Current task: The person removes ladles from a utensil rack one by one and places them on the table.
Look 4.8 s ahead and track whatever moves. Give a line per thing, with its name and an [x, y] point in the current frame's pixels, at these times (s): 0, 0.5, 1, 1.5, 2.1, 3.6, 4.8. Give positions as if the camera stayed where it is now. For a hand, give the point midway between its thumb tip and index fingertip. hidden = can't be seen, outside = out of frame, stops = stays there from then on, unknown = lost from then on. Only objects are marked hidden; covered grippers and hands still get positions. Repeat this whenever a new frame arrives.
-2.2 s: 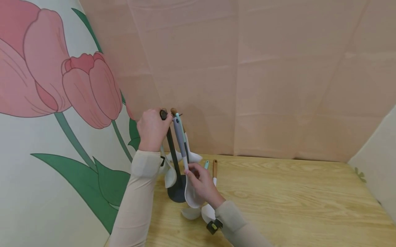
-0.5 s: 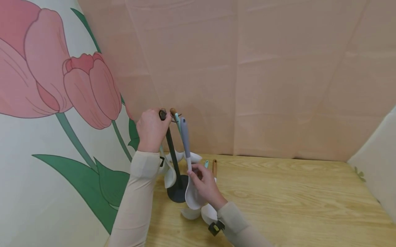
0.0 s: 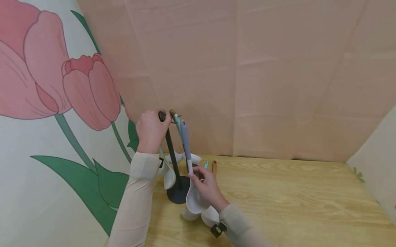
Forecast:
white ladle with gray-blue handle: [191, 170] [198, 168] [202, 170] [208, 172] [215, 176] [233, 186] [233, 191]
black rotating utensil rack: [173, 159] [180, 156] [181, 155] [180, 156] [177, 156] stops
right hand: [196, 173] [203, 171] [208, 172] [214, 174] [221, 178] [239, 187] [240, 192]

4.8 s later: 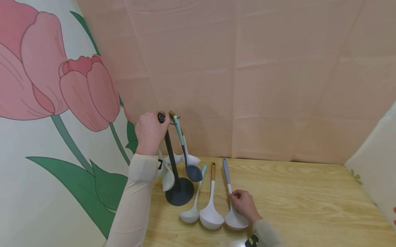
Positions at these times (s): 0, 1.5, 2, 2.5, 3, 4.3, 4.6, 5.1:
right hand: [237, 196] [237, 199] [238, 199] [238, 199] [239, 199] [222, 186] [214, 184] [200, 178]

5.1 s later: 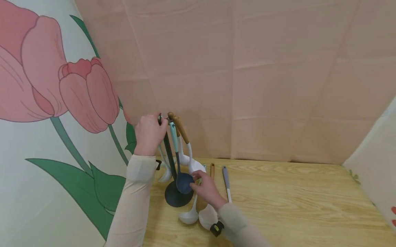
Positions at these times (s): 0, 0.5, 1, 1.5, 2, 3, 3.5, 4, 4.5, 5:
dark ladle with turquoise handle: [178, 160] [178, 160] [175, 161] [175, 163] [174, 167] [172, 169] [177, 169] [175, 169] [173, 169] [177, 169]
right hand: [199, 179] [189, 175] [185, 173] [184, 171] [184, 173] [184, 175] [186, 176] stops

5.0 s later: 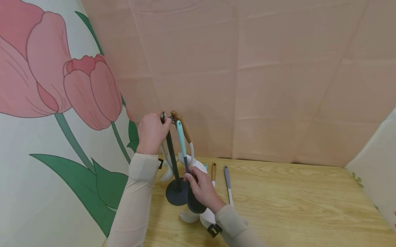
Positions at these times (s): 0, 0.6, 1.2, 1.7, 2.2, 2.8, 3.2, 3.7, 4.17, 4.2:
dark ladle with turquoise handle: [187, 168] [195, 167] [195, 169] [197, 170] [199, 172] [203, 173] [207, 173] [211, 175] [215, 176] [216, 176]
right hand: [191, 174] [199, 172] [199, 173] [201, 175] [204, 177] [208, 178] [211, 177] [215, 178] [220, 179] [220, 179]

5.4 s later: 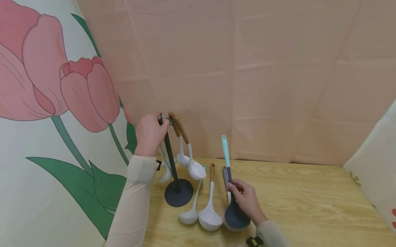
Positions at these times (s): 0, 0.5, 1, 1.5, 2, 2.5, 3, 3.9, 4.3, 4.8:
dark ladle with turquoise handle: [230, 181] [238, 183] [245, 185] [249, 188] [249, 193] [248, 199] stops
right hand: [236, 184] [243, 185] [250, 186] [255, 189] [255, 194] [256, 200] [255, 202] stops

